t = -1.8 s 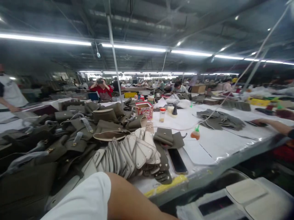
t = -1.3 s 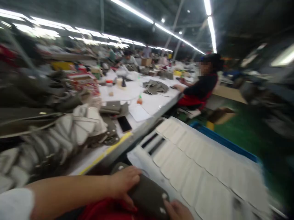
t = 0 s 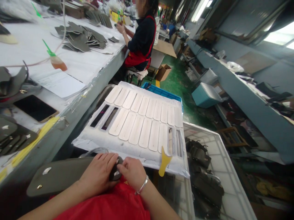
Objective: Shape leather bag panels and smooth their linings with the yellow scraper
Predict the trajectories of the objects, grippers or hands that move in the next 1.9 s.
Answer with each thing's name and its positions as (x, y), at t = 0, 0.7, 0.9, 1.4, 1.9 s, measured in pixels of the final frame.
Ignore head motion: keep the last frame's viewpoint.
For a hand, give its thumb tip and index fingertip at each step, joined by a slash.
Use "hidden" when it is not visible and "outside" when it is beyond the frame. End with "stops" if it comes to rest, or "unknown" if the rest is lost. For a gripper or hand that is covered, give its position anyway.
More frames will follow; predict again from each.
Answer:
olive leather bag with studded base: (71, 175) (73, 175) (71, 174) (70, 175) (86, 175)
left hand: (115, 177)/(119, 158) (116, 176)/(118, 158) (116, 176)/(119, 158) (117, 179)/(119, 156) (73, 200)/(81, 158)
right hand: (119, 166)/(123, 170) (120, 167)/(123, 171) (119, 166)/(123, 171) (119, 166)/(125, 164) (115, 163)/(122, 164)

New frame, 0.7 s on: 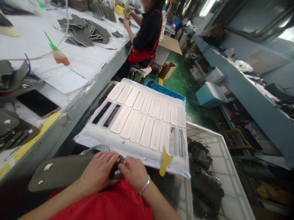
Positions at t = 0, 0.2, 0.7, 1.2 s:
olive leather bag with studded base: (73, 172) (72, 171) (70, 172) (87, 172)
left hand: (117, 175)/(120, 157) (117, 175)/(120, 157) (118, 178)/(121, 154) (73, 197)/(82, 156)
right hand: (121, 166)/(124, 170) (120, 165)/(124, 170) (120, 164)/(126, 163) (116, 161)/(123, 163)

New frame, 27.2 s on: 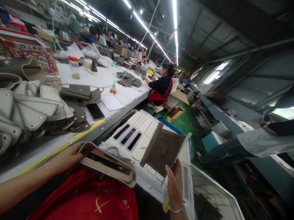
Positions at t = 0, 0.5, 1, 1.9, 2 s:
olive leather bag body with open bottom: (107, 165) (108, 165) (96, 164) (98, 167) (100, 168)
cream-lined oval base panel with olive divider: (164, 151) (162, 152) (117, 154) (103, 160) (105, 161)
left hand: (82, 156)/(89, 145) (104, 150)/(103, 152) (102, 148)/(99, 150) (89, 152)/(96, 142) (90, 152)/(94, 141)
right hand: (168, 165)/(175, 154) (168, 166)/(173, 155) (125, 169)/(135, 148) (111, 179)/(113, 153) (112, 179)/(114, 153)

